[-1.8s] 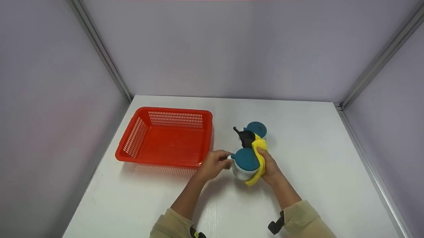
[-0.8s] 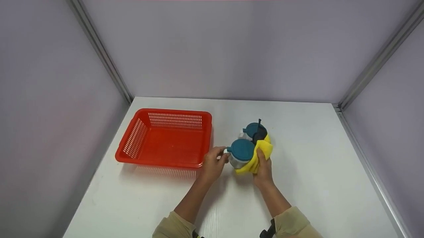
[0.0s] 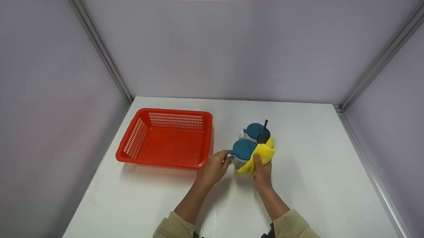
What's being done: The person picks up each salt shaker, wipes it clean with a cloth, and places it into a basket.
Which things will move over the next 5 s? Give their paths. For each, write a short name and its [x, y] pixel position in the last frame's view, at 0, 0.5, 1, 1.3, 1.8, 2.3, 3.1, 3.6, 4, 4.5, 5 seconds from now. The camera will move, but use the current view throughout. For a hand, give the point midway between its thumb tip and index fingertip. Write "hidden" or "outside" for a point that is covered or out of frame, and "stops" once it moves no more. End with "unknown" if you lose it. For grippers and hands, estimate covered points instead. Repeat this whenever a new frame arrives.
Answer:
white shaker with teal lid: [243, 153] [242, 151] [243, 151] [242, 149] [242, 147] [242, 145] [242, 143] [243, 146] [244, 148] [247, 153] [246, 157]
yellow and black cloth: [261, 153] [257, 155] [255, 157] [254, 157] [252, 156] [252, 156] [254, 155] [259, 153] [261, 152] [263, 154] [262, 156]
right hand: [257, 150] [251, 153] [249, 155] [249, 154] [247, 153] [247, 154] [249, 152] [253, 149] [256, 147] stops

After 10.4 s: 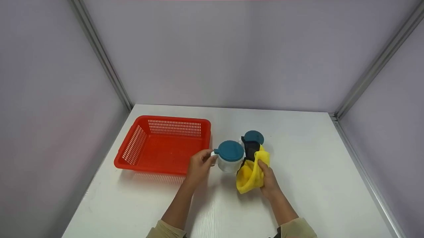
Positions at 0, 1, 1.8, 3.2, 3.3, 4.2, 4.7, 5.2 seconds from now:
white shaker with teal lid: [230, 156] [209, 148] [195, 146] [164, 143] stops
yellow and black cloth: [253, 168] [254, 173] [262, 174] [276, 177] [277, 177] [279, 177] [282, 176] [286, 176]
left hand: [216, 154] [194, 148] [181, 148] [151, 146] [150, 145] [147, 141] [148, 141] [151, 140]
right hand: [255, 159] [252, 168] [259, 170] [276, 170] [277, 170] [280, 171] [281, 172] [287, 172]

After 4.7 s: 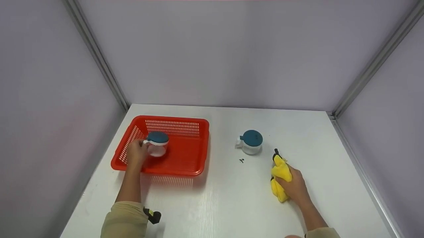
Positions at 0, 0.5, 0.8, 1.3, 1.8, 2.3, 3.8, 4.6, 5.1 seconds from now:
left hand: [146, 142] [149, 141] [149, 144] [151, 150] [151, 149] [152, 150] [196, 132] [232, 133] [236, 133]

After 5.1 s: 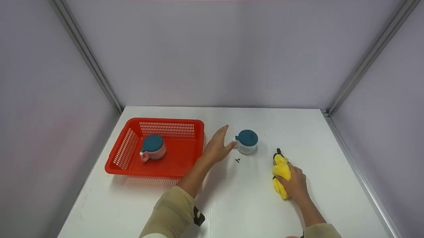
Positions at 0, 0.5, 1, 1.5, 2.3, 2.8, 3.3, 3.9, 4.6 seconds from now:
left hand: [231, 134] [234, 139] [236, 141] [236, 144] [236, 143] [237, 145] [238, 149] [238, 150] [237, 152]

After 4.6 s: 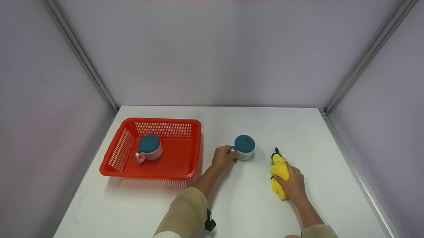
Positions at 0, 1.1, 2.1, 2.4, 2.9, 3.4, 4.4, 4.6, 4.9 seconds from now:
white shaker with teal lid: [244, 147] [246, 147] [237, 150] [235, 150] [234, 151] [233, 155] stops
yellow and black cloth: [280, 173] [280, 173] [280, 173] [274, 172] [264, 167] [258, 164] [252, 163] stops
left hand: [235, 152] [236, 149] [225, 151] [223, 151] [221, 152] [221, 155] [222, 157] stops
right hand: [280, 170] [280, 170] [280, 169] [276, 167] [265, 161] [260, 159] [250, 160] [247, 161] [246, 160]

